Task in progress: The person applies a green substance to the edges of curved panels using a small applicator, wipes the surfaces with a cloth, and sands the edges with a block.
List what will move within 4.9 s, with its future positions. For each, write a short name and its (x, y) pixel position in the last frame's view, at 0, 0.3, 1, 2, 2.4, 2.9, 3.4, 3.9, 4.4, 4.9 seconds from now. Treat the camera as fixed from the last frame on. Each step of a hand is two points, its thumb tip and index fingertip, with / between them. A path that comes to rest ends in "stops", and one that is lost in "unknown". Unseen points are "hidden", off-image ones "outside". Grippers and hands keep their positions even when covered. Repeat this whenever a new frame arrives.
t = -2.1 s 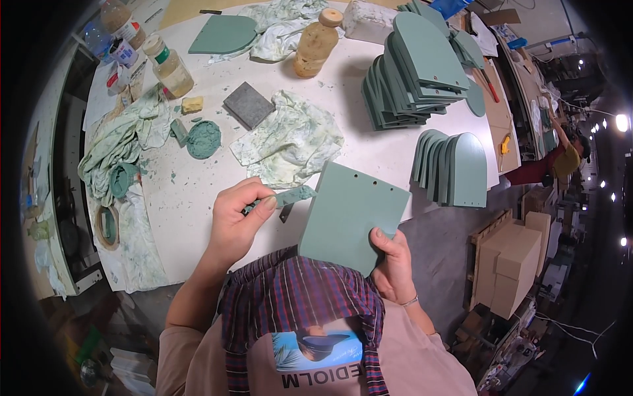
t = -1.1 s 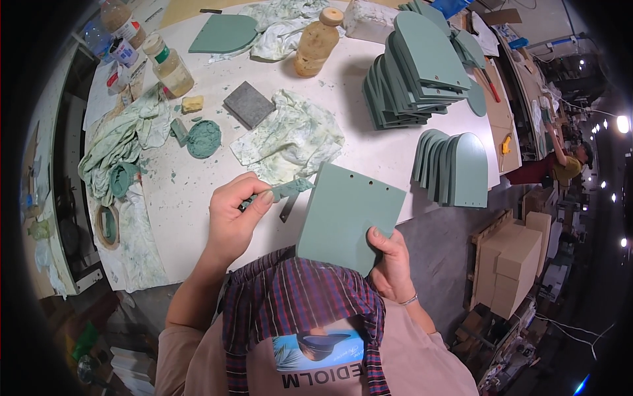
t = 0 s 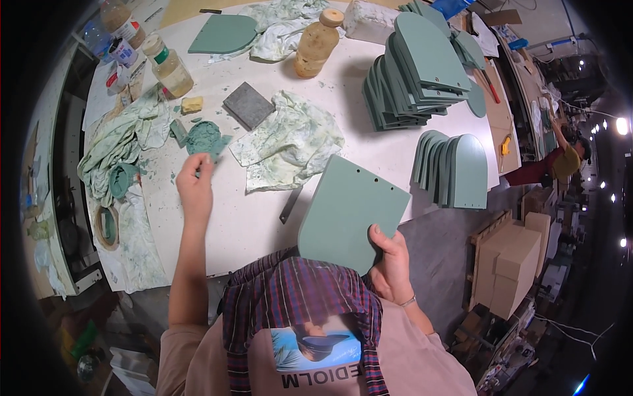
green arched panel: (352, 215) (354, 212) (383, 201) (386, 208) (381, 212) (373, 216) (372, 219) (368, 221) stops
putty-covered applicator blade: (213, 152) (210, 156) (281, 203) (290, 217) (289, 215) (287, 215) (286, 212) (285, 218) (279, 214) (279, 212)
left hand: (211, 159)/(214, 163) (200, 161)/(201, 162) (270, 210)/(272, 212) (278, 220)/(279, 220) (278, 219)/(280, 218) (278, 218)/(278, 217) (271, 214)/(283, 199) (268, 221)/(288, 207) (256, 215)/(280, 205) (256, 212)/(279, 201)
right hand: (374, 224)/(364, 213) (378, 220)/(368, 209) (407, 214)/(395, 199) (416, 224)/(406, 202) (412, 227)/(402, 202) (404, 228)/(393, 204) (401, 228)/(388, 206) (401, 227)/(385, 207) (399, 230)/(384, 208) (397, 231)/(384, 211)

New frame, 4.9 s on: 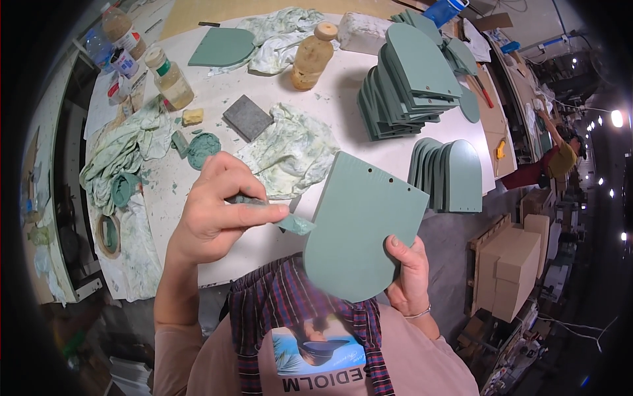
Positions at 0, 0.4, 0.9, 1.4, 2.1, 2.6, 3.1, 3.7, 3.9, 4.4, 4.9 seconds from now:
green arched panel: (362, 227) (363, 224) (374, 216) (374, 216) (387, 203) (393, 200) (383, 197) (361, 212) (366, 216) (341, 223) (365, 225)
putty-covered applicator blade: (280, 217) (280, 218) (282, 215) (288, 210) (297, 219) (303, 226) (248, 183) (190, 166) stops
stained white cloth: (290, 150) (290, 150) (290, 150) (290, 150) (290, 150) (290, 150) (290, 150) (297, 149) (304, 140) (312, 164) (283, 190)
left hand: (258, 217)/(280, 206) (256, 222)/(285, 215) (257, 219)/(284, 208) (272, 218)/(294, 206) unknown
right hand: (393, 233)/(380, 216) (392, 231)/(382, 212) (399, 227)/(390, 207) (402, 225)/(392, 206) (405, 228)/(401, 205) (412, 223)/(403, 204) (397, 227)/(393, 203) (385, 221)/(384, 207) (387, 224)/(388, 210) (352, 235)/(358, 215) (377, 236)/(380, 216)

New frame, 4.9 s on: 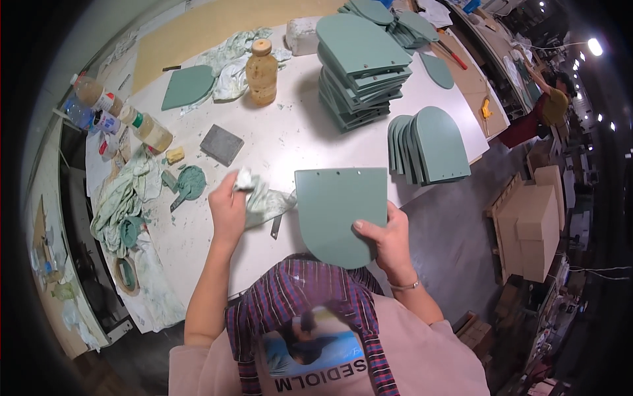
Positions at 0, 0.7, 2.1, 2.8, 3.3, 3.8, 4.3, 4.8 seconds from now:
green arched panel: (341, 215) (339, 193) (330, 209) (342, 225) (308, 227) (335, 217) (349, 185) (305, 198)
stained white cloth: (261, 199) (274, 177) (321, 228) (310, 197) (265, 187) (273, 202) (271, 177) (241, 177)
left hand: (248, 195)/(256, 173) (267, 182)/(270, 163) (321, 235)/(333, 222) (308, 198)/(313, 185) (272, 186)/(270, 186) (268, 195)/(264, 192) (264, 174)/(258, 146) (269, 172)/(282, 169)
right hand: (354, 222)/(357, 203) (364, 186)/(346, 183) (350, 201)/(339, 198) (305, 247)/(292, 244) (332, 236)/(319, 217) (362, 214)/(349, 203) (383, 181)/(370, 169) (345, 207)/(336, 207)

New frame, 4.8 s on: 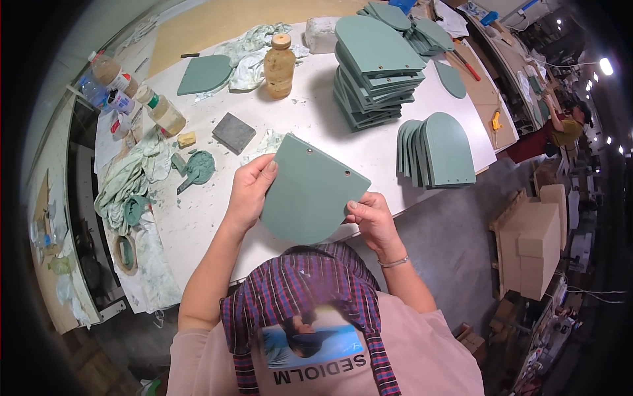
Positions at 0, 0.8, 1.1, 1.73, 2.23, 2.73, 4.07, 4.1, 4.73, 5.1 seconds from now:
green arched panel: (310, 190) (329, 157) (333, 168) (330, 177) (333, 164) (352, 156) (354, 155) (354, 155) (339, 161) (340, 158)
small green-stained sanding block: (179, 163) (179, 163) (179, 163) (181, 164) (201, 160) (288, 220) (294, 222) (299, 223) (315, 244) (309, 237)
left hand: (276, 162)/(289, 160) (295, 181)/(303, 167) (292, 209)/(302, 196) (177, 159)/(171, 162) (204, 159)/(202, 150) (301, 229)/(291, 210) (310, 230)/(301, 214) (311, 228)/(302, 212) (300, 247)/(320, 235) (297, 242)/(316, 225)
right hand: (349, 202)/(339, 201) (318, 224)/(317, 197) (347, 200)/(347, 171) (346, 194)/(337, 179) (335, 188)/(337, 166) (346, 185)/(353, 162) (350, 186)/(357, 162) (350, 186)/(357, 162) (349, 188)/(344, 165) (349, 183)/(341, 168)

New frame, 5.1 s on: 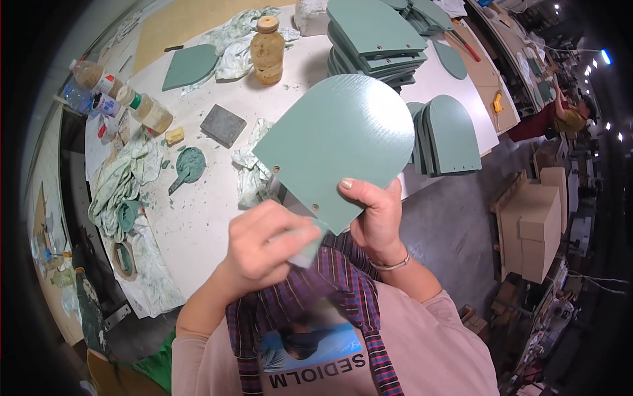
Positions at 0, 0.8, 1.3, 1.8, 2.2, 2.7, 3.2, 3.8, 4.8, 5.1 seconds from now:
green arched panel: (338, 149) (346, 146) (344, 148) (340, 149) (339, 153) (336, 161) (337, 164) (347, 166) stops
small green-stained sanding block: (308, 247) (319, 245) (317, 251) (306, 235) (262, 206) (216, 193) (242, 212) (219, 205) (247, 229) (248, 229)
left hand: (296, 245)/(315, 227) (308, 240)/(315, 226) (310, 246)/(315, 232) (288, 233)/(303, 215) (257, 209)/(265, 190) (233, 187)/(224, 171) (270, 208)/(255, 190) (230, 202)/(240, 181) (250, 222)/(258, 202) (255, 223)/(260, 206)
right hand: (350, 178)/(340, 161) (353, 177)/(348, 157) (350, 183)/(348, 155) (345, 187)/(339, 160) (349, 190)/(342, 159) (354, 194)/(344, 166) (354, 197)/(349, 163) (369, 200)/(360, 161) (378, 203)/(365, 160) (380, 203)/(367, 161)

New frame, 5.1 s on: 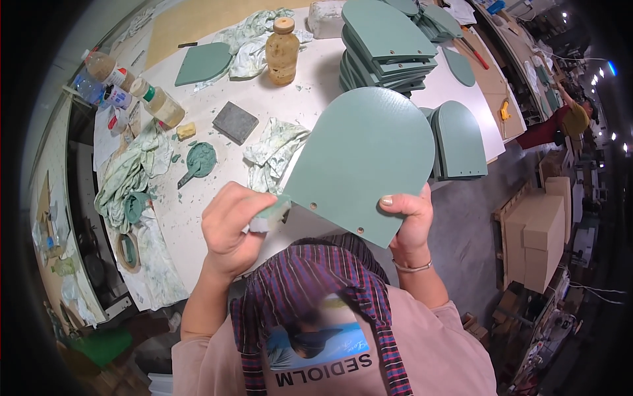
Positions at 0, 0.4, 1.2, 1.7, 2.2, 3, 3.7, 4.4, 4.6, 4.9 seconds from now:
green arched panel: (362, 164) (362, 165) (348, 154) (355, 168) (342, 186) (345, 184) (349, 182) (350, 170) stops
small green-stained sanding block: (270, 213) (273, 216) (341, 249) (244, 208) (261, 207) (259, 189) (267, 205) (267, 217) stops
left hand: (267, 217)/(273, 200) (272, 216)/(274, 199) (321, 246)/(346, 232) (256, 219)/(241, 195) (274, 215)/(264, 195) (271, 199)/(256, 179) (275, 212)/(266, 193) (275, 220)/(271, 202) (265, 221)/(266, 204) (260, 220)/(266, 200)
right hand: (390, 202)/(378, 161) (389, 202)/(378, 161) (364, 180)/(357, 150) (382, 191)/(368, 157) (375, 197)/(356, 163) (375, 202)/(359, 173) (377, 199)/(362, 171) (378, 185)/(366, 158) stops

